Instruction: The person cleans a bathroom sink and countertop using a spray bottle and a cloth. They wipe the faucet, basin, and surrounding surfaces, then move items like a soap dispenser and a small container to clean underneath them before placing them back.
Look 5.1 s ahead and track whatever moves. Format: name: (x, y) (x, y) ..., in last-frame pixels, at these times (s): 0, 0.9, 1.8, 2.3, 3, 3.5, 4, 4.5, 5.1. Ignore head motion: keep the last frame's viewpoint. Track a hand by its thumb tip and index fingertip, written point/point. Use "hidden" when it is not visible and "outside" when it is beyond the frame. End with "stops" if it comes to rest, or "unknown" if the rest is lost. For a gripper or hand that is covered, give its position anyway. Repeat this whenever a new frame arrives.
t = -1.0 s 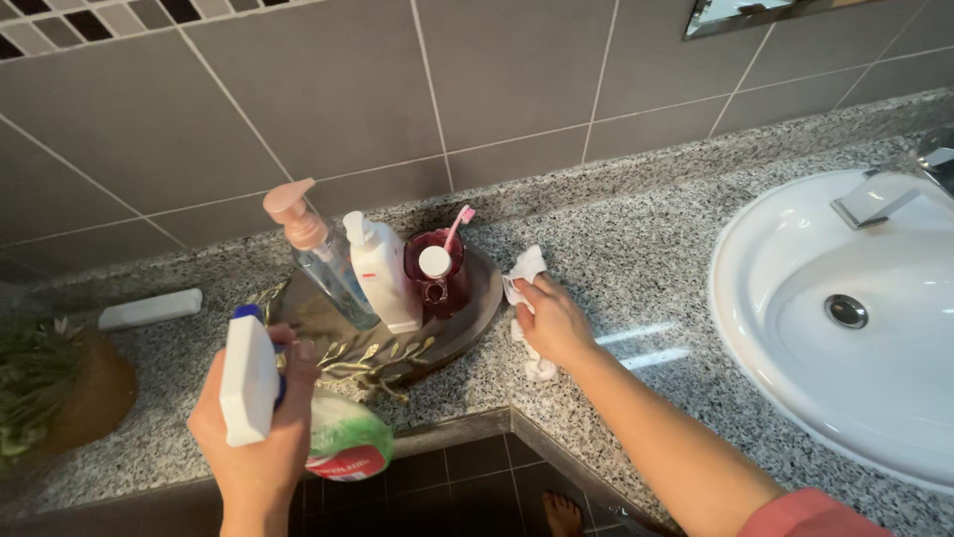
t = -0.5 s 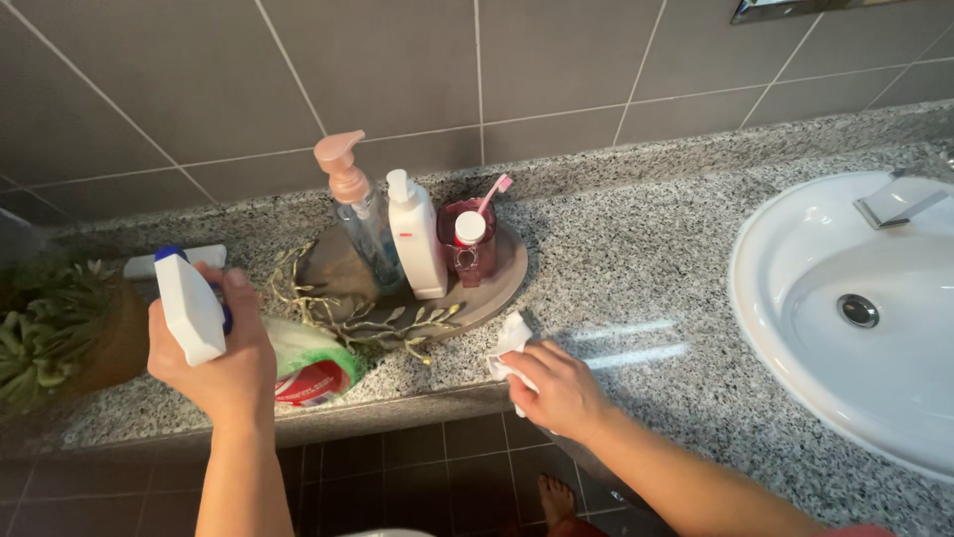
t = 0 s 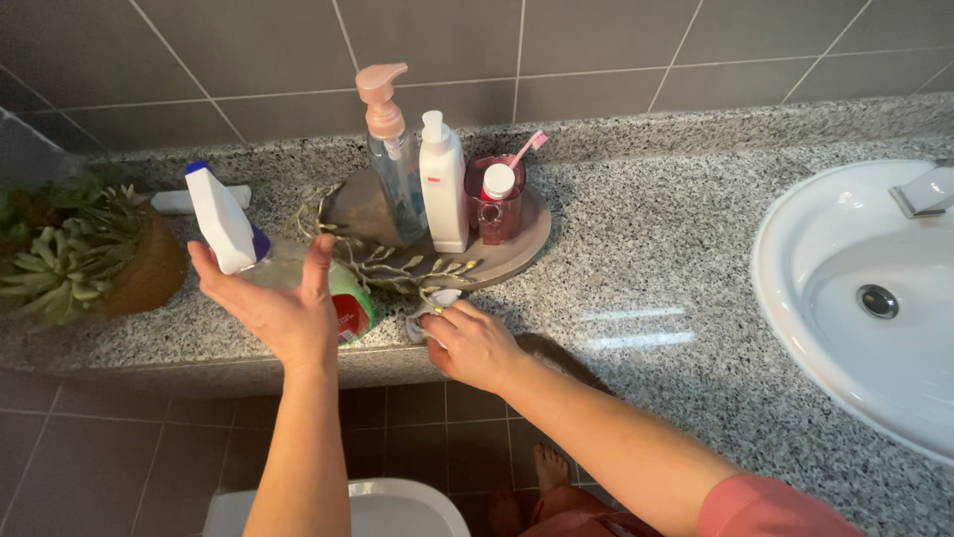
spray bottle with red label: (283, 272) (240, 330) stops
white cleaning cloth: (435, 313) (440, 326) (478, 336) (561, 349) (626, 333) (597, 359) (608, 430) (490, 347) (488, 312)
oval leaf-trimmed tray of toiletries: (429, 239) (411, 241) (447, 259) (528, 247) (579, 230) (573, 223) (588, 234) stops
left hand: (332, 239)/(196, 251) (326, 284)/(197, 310) (449, 317)/(393, 297) (528, 318)/(488, 283) (586, 316)/(556, 272) (566, 308)/(544, 260) (518, 336)/(488, 297) (371, 356)/(323, 335) (210, 280)/(108, 235)
right hand: (435, 343)/(426, 324) (448, 314)/(435, 264) (489, 329)/(482, 289) (581, 317)/(567, 278) (647, 295)/(631, 257) (600, 345)/(634, 288) (604, 420)/(605, 389) (483, 355)/(476, 329) (475, 297)/(471, 276)

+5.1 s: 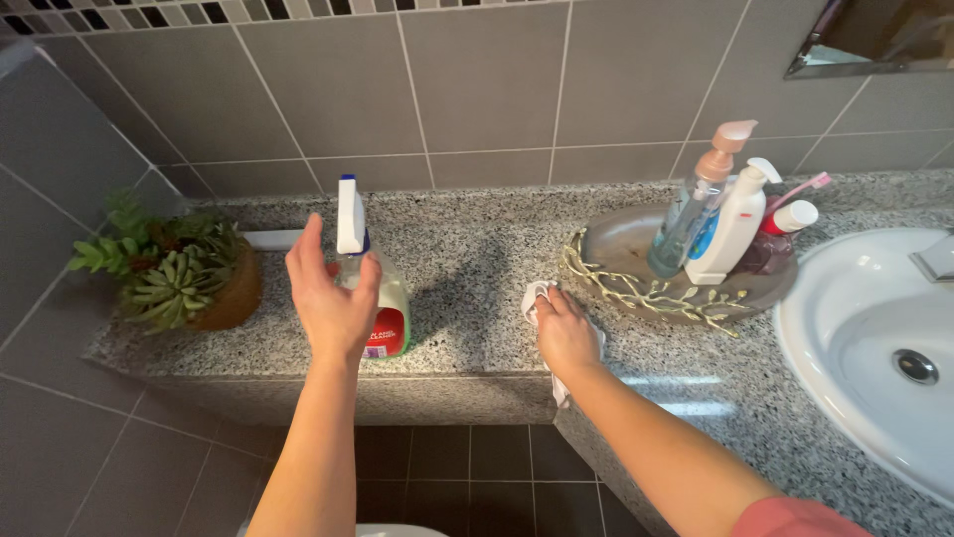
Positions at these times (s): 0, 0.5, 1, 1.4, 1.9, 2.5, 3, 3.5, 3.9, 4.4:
spray bottle with red label: (368, 286) (354, 287) (319, 256) (223, 251) (158, 256) (145, 285) (169, 295) (118, 308) (128, 292) (136, 292)
white cleaning cloth: (555, 331) (542, 294) (470, 252) (390, 112) (357, 181) (225, 120) (235, 233) (238, 247) (242, 274) (235, 197)
long white plastic case: (276, 239) (276, 239) (276, 239) (276, 239) (276, 239) (276, 239) (276, 239) (260, 207) (218, 254) (176, 232)
potted succulent plant: (179, 273) (179, 273) (179, 273) (179, 273) (179, 273) (179, 273) (116, 214) (11, 209) stops
left hand: (371, 258)/(315, 220) (372, 219)/(353, 206) (347, 187)/(333, 182) (235, 182)/(223, 166) (157, 185)/(135, 171) (140, 210)/(123, 200) (150, 228)/(131, 219) (100, 246)/(77, 236) (109, 223)/(94, 222) (109, 221)/(100, 231)
right hand: (544, 316)/(541, 299) (533, 282)/(529, 264) (471, 228)/(467, 215) (374, 125)/(389, 81) (317, 205)/(281, 184) (181, 132)/(145, 110) (206, 207)/(201, 201) (217, 214)/(220, 193) (222, 272)/(225, 264) (185, 178)/(204, 160)

